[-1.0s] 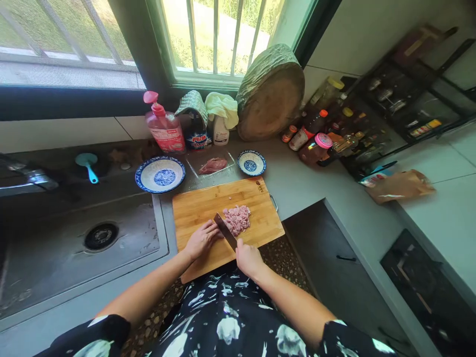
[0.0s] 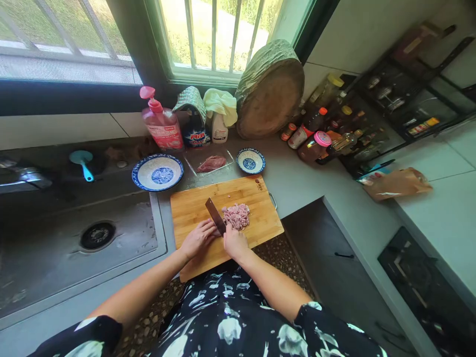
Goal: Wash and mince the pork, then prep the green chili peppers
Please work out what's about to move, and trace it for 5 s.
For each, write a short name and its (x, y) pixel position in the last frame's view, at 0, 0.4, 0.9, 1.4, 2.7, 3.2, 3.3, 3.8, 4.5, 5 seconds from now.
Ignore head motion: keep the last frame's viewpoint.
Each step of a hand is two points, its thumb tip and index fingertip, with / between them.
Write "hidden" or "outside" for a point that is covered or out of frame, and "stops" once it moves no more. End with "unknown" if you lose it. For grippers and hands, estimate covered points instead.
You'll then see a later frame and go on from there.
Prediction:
cleaver with dark handle: (216, 217) (216, 223) (219, 221) (214, 218) (226, 215) (219, 219) (223, 225) (221, 211) (207, 212) (216, 211)
right hand: (225, 234)/(228, 229) (229, 243)/(228, 239) (229, 238)/(231, 234) (226, 236)/(228, 231) (234, 231)/(237, 227) (230, 239)/(231, 234) (234, 243)/(234, 239) (228, 227)/(230, 223) (223, 230)/(222, 227) (225, 226)/(229, 221)

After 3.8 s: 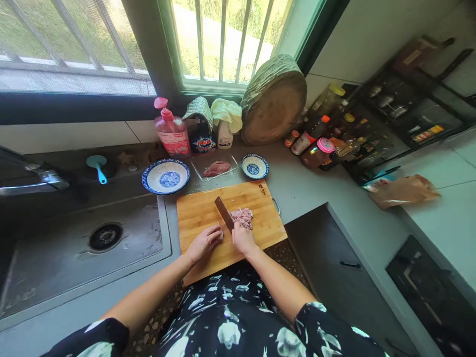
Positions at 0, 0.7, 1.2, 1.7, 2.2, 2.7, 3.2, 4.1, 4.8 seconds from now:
cleaver with dark handle: (225, 215) (211, 216) (220, 215) (221, 226) (223, 216) (220, 216) (223, 225) (218, 215) (216, 214)
right hand: (231, 231)/(234, 227) (226, 234)/(226, 231) (229, 230)/(232, 225) (234, 245)/(236, 240) (231, 229)/(234, 224) (231, 232)/(233, 226) (234, 241)/(234, 237) (228, 232)/(230, 224) (227, 229)/(230, 225)

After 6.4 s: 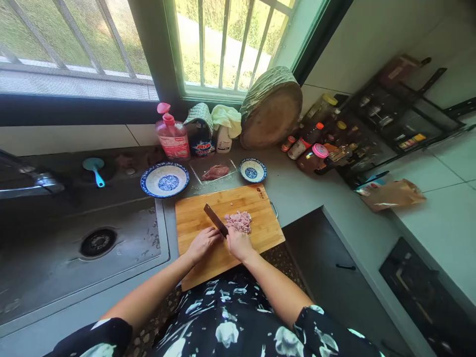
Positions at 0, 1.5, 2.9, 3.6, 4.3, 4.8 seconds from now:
left hand: (219, 240)/(224, 238) (214, 240)/(219, 238) (213, 241)/(220, 239) (212, 240)/(218, 236) (211, 231)/(213, 226) (211, 236)/(218, 233)

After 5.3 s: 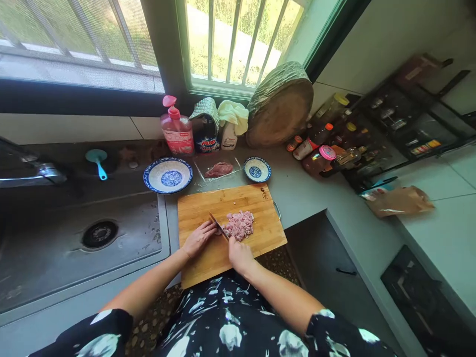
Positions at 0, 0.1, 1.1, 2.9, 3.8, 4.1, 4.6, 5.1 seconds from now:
cleaver with dark handle: (215, 219) (215, 219) (220, 216) (209, 217) (208, 227) (218, 237) (211, 221) (202, 223)
left hand: (211, 235)/(219, 232) (212, 235)/(219, 233) (210, 237)/(219, 234) (206, 238)/(214, 236) (205, 241)/(214, 238) stops

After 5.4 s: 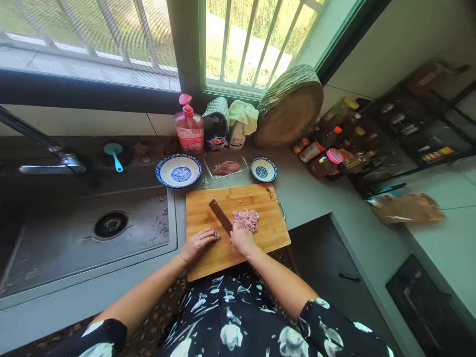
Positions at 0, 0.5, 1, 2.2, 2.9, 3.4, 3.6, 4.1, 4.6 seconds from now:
cleaver with dark handle: (222, 217) (212, 224) (229, 219) (216, 218) (214, 221) (212, 216) (226, 219) (213, 224) (222, 221)
right hand: (230, 235)/(233, 226) (226, 243)/(228, 238) (238, 236)/(241, 232) (227, 237)/(229, 230) (228, 239)/(229, 233) (228, 236)/(228, 232) (232, 237)/(235, 232) (226, 244)/(226, 241) (229, 239)/(232, 234)

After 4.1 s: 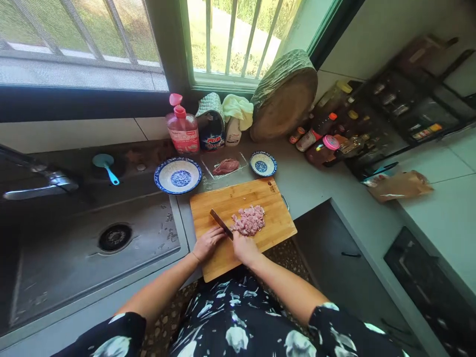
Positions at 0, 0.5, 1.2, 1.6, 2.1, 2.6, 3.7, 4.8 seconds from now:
cleaver with dark handle: (222, 224) (230, 220) (213, 219) (218, 223) (211, 218) (250, 209) (266, 219) (279, 159)
diced raw pork: (250, 220) (250, 220) (250, 220) (250, 220) (250, 220) (246, 226) (254, 218) (265, 157)
left hand: (220, 239)/(227, 236) (218, 240)/(226, 235) (218, 239)/(225, 236) (216, 242)/(223, 239) (217, 243)/(223, 240) (239, 231)/(241, 227) (261, 226)/(250, 209) (269, 161)/(265, 153)
right hand: (237, 241)/(237, 238) (240, 236)/(242, 231) (231, 236)/(231, 233) (231, 239)/(233, 232) (228, 237)/(229, 232) (262, 220)/(262, 216) (273, 226)/(273, 228) (279, 163)/(277, 164)

